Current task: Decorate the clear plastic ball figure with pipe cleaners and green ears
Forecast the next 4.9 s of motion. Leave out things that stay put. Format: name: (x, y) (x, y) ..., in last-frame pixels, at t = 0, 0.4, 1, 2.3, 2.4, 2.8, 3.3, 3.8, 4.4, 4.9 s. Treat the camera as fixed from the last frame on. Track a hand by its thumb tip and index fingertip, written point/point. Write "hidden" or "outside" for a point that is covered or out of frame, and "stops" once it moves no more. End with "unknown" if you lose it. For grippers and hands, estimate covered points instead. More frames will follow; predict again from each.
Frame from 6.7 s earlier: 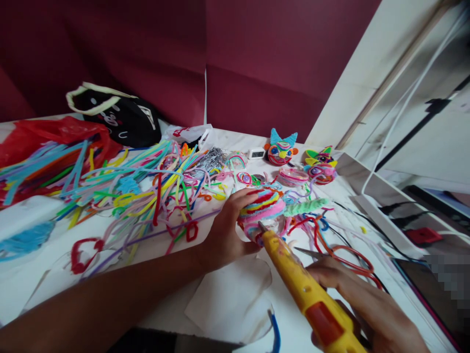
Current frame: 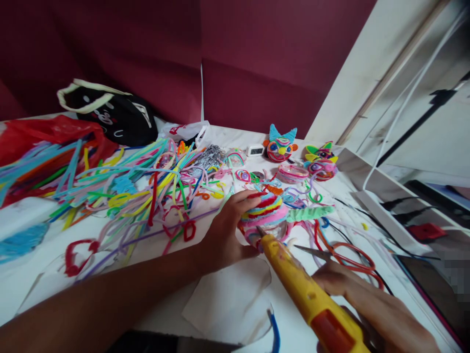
clear plastic ball figure decorated with pipe cleaners: (263, 216) (263, 216) (262, 216) (264, 214) (264, 214) (265, 216) (263, 215) (262, 215) (254, 205) (265, 212)
yellow hot glue gun: hidden (321, 301) (329, 303) (292, 303) (292, 305) (320, 301) (307, 290) (312, 294) (309, 280) (299, 280)
left hand: (269, 252)/(263, 202) (269, 251)/(264, 202) (267, 249)/(261, 199) (267, 256)/(255, 197) (267, 255)/(255, 197) (267, 255)/(258, 199) (267, 250)/(263, 199) (267, 251)/(262, 200) (264, 228)/(246, 189) (274, 244)/(257, 192)

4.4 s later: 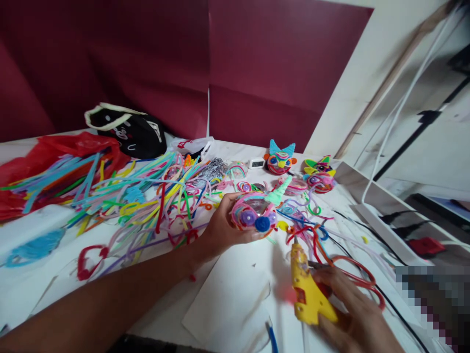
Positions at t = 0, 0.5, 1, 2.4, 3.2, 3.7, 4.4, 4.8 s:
clear plastic ball figure decorated with pipe cleaners: (253, 215) (262, 222) (286, 204) (300, 219) (290, 226) stops
yellow hot glue gun: (307, 291) (297, 290) stops
mint green pipe cleaner ear: hidden hidden hidden (281, 176) (275, 193) (276, 192) (274, 188) (270, 187)
left hand: (262, 237)/(246, 200) (270, 251)/(256, 203) (299, 235)/(279, 187) (278, 174)/(282, 168) (275, 181)/(282, 188) (274, 186)/(282, 184) (273, 195)/(281, 184) (274, 198)/(275, 176)
right hand: (316, 308)/(311, 285) (291, 263)/(301, 217) (283, 235)/(291, 199) (298, 243)/(304, 205) (286, 253)/(297, 217) (287, 254)/(296, 210) (287, 254)/(297, 205) (287, 255)/(298, 203)

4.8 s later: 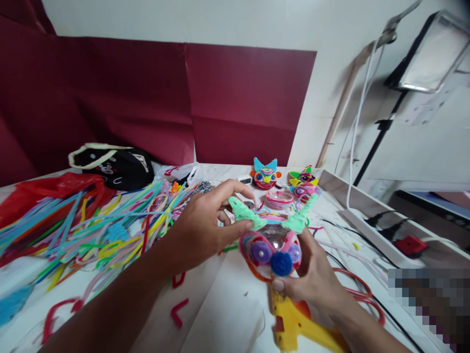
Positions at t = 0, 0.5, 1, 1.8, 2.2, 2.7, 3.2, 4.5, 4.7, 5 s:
left hand: (249, 224)/(249, 201) (251, 224)/(248, 201) (252, 223)/(248, 200) (255, 221)/(250, 192) (251, 223)/(248, 187) (253, 222)/(248, 186) (254, 226)/(250, 187) (252, 222)/(249, 184) (254, 223)/(247, 184) (258, 225)/(248, 179)
right hand: (269, 283)/(276, 224) (268, 282)/(276, 227) (270, 278)/(276, 226) (269, 279)/(276, 226) (270, 279)/(279, 232) (269, 278)/(279, 231) (268, 282)/(277, 229) (271, 278)/(280, 232) (271, 278)/(281, 234) (274, 273)/(280, 232)

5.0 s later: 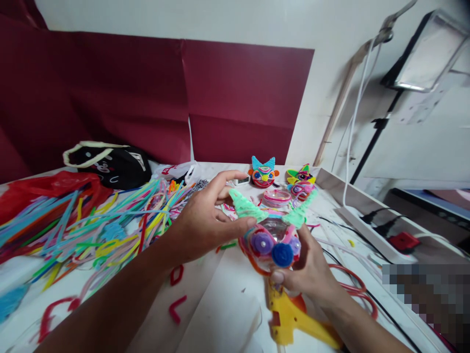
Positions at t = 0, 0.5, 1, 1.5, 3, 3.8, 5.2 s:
clear plastic ball figure decorated with pipe cleaners: (272, 241) (277, 235) (264, 243) (257, 247) (248, 246) (248, 250) (237, 232)
mint green pipe cleaner ear: (246, 206) (254, 201) (241, 211) (235, 216) (232, 217) (235, 220) (219, 205)
left hand: (254, 223)/(245, 178) (262, 250)/(251, 190) (272, 282)/(260, 226) (262, 280)/(253, 228) (256, 272)/(243, 225) (258, 278)/(245, 225) (240, 250)/(235, 219)
right hand: (270, 269)/(277, 229) (276, 263)/(279, 217) (261, 275)/(271, 222) (256, 281)/(264, 227) (279, 227)/(274, 220) (234, 215)/(241, 223) (314, 325)/(283, 295)

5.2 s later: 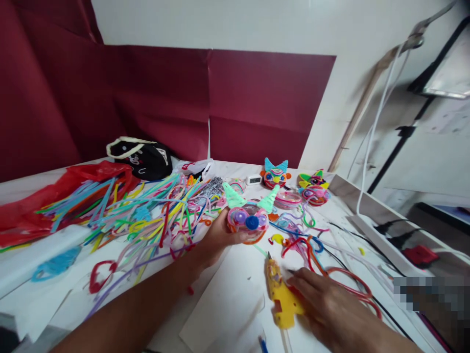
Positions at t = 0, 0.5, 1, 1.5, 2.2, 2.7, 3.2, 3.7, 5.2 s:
clear plastic ball figure decorated with pipe cleaners: (248, 222) (247, 222) (248, 224) (251, 229) (249, 224) (255, 234) stops
yellow hot glue gun: (286, 299) (283, 297) (298, 297) (297, 260) (287, 308) stops
mint green pipe cleaner ear: (234, 197) (233, 197) (234, 199) (240, 205) (234, 200) (245, 209) (246, 210) (252, 203) (258, 207)
left hand: (250, 236)/(246, 212) (248, 236)/(244, 213) (253, 239)/(245, 214) (253, 249)/(249, 211) (252, 242)/(244, 211) (258, 254)/(248, 213) stops
right hand: (313, 315)/(285, 286) (303, 310)/(285, 288) (324, 323)/(299, 284) (311, 288)/(301, 253) (303, 324)/(291, 297) (252, 215)/(252, 213) (251, 216)/(253, 217) (239, 212)/(247, 214) (260, 211)/(256, 208)

